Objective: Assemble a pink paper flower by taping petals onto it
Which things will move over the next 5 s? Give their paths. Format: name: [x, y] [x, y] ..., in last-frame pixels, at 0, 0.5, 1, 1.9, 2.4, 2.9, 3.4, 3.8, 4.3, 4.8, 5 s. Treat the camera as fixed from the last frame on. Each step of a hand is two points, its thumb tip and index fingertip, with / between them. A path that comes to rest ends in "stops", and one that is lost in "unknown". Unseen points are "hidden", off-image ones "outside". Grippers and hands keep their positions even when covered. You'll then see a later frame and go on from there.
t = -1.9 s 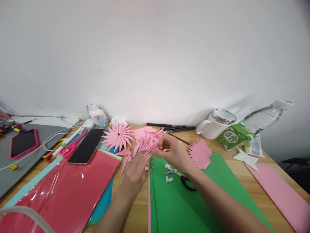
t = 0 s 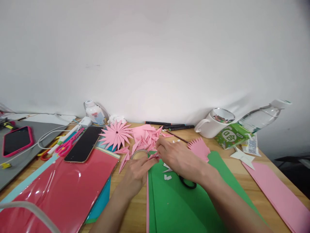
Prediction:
partly assembled pink paper flower: [154, 156] [151, 149] [150, 146] [151, 147] [151, 152] [151, 154] [151, 154] [150, 149] [146, 151] stops
left hand: [148, 164]/[159, 159] [147, 154]/[146, 144] [148, 153]/[146, 147] [151, 152]/[145, 150] [154, 156]/[150, 153] [155, 157]/[151, 155] [154, 158]/[151, 153] [151, 154]/[146, 156] [142, 152]/[142, 156] [141, 151]/[140, 157] [142, 150]/[141, 154]
right hand: [164, 152]/[162, 156] [168, 151]/[170, 149] [146, 151]/[150, 142] [149, 151]/[152, 146] [149, 147]/[154, 147] [149, 145]/[154, 148] [148, 146]/[153, 149] [147, 153]/[149, 148] [143, 150]/[149, 152] [140, 154]/[146, 152] [142, 157]/[149, 154]

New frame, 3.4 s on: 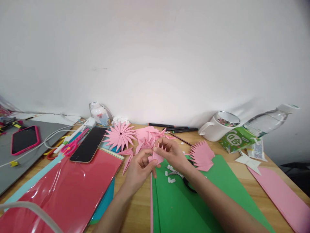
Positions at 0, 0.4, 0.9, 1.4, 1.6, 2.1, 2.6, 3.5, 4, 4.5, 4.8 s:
partly assembled pink paper flower: [155, 155] [155, 151] [151, 152] [150, 153] [151, 151] [148, 148] [151, 149] [149, 146] [146, 145] [146, 144] [149, 145]
left hand: [159, 160]/[156, 155] [156, 156]/[151, 157] [147, 154]/[147, 158] [146, 153]/[145, 158] [147, 152]/[146, 155] [148, 150]/[146, 156] [150, 154]/[150, 150] [151, 153]/[148, 157] [151, 154]/[145, 155] [151, 152]/[147, 153] [151, 152]/[149, 154]
right hand: [153, 147]/[158, 151] [152, 155]/[154, 149] [148, 152]/[154, 153] [146, 156]/[151, 154] [147, 158]/[154, 156] [150, 158]/[154, 153] [154, 149]/[152, 145] [152, 154]/[153, 149] [150, 159]/[152, 152] [150, 157]/[154, 144] [151, 154]/[155, 151]

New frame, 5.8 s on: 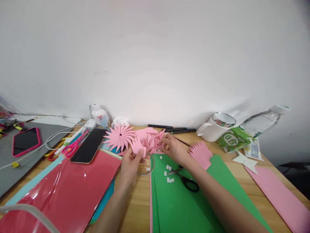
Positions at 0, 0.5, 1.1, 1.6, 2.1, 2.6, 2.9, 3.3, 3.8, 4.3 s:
partly assembled pink paper flower: [138, 147] [139, 149] [142, 150] [144, 148] [143, 149] [142, 149] [142, 149] [142, 149] [144, 149] [146, 151]
folded pink paper petal: [161, 135] [158, 136] [150, 144] [150, 144] [148, 145] [148, 145] [148, 145] [148, 145] hidden hidden
left hand: [146, 149]/[143, 148] [147, 151]/[144, 148] [152, 154]/[148, 150] [153, 154]/[151, 151] [151, 154]/[148, 149] [151, 154]/[148, 150] [150, 154]/[147, 150] [151, 155]/[147, 151] [151, 156]/[148, 155] [154, 160]/[150, 158]
right hand: [162, 149]/[160, 147] [162, 142]/[157, 135] [150, 156]/[152, 150] [150, 154]/[152, 148] [149, 157]/[153, 152] [150, 157]/[153, 151] [148, 158]/[152, 153] [148, 159]/[153, 153] [149, 159]/[154, 157] [153, 160]/[158, 161]

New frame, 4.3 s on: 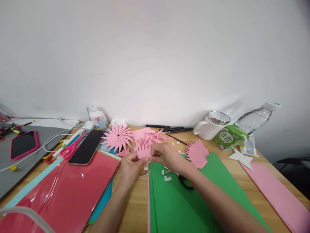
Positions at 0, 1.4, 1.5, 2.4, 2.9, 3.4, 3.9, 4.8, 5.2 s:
partly assembled pink paper flower: [143, 151] [137, 147] [137, 147] [140, 146] [139, 148] [141, 150] [142, 150] [134, 148] [137, 147]
left hand: [151, 159]/[147, 157] [145, 152]/[144, 150] [146, 152]/[144, 150] [147, 153]/[145, 152] [147, 154]/[147, 153] [150, 157]/[149, 155] [151, 157]/[149, 154] [142, 150]/[140, 150] [145, 151]/[144, 151]
right hand: [150, 159]/[155, 160] [144, 154]/[142, 149] [144, 154]/[141, 150] [144, 158]/[148, 151] [144, 156]/[147, 156] [145, 156]/[151, 161] [146, 155]/[149, 152] [166, 139]/[160, 136] [165, 138]/[164, 138]

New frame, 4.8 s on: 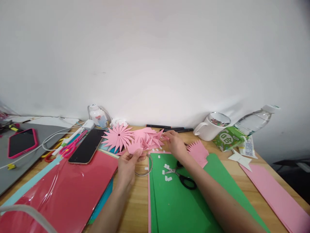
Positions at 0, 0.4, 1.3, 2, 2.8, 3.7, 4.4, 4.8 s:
folded pink paper petal: [165, 137] [166, 136] [155, 144] [147, 144] [147, 143] [145, 144] hidden hidden
right hand: [167, 139]/[161, 135] [166, 138]/[165, 138] [152, 146]/[153, 144] [146, 153]/[149, 149] [145, 154]/[148, 147] [144, 156]/[148, 149] [144, 156]/[148, 151] [145, 153]/[147, 152]

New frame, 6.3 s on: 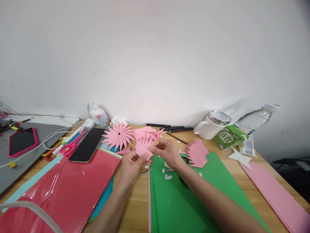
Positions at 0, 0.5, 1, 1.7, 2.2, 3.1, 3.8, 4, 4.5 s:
folded pink paper petal: [159, 132] [159, 132] [159, 132] [159, 132] [160, 133] [158, 140] [160, 139] [165, 137] [158, 151]
right hand: [148, 149]/[153, 151] [147, 153]/[153, 149] [148, 149]/[153, 150] [150, 148]/[154, 152] [167, 139]/[161, 138] [163, 140]/[160, 140] [163, 141]/[161, 141] [167, 137]/[165, 138] [159, 162]/[157, 161]

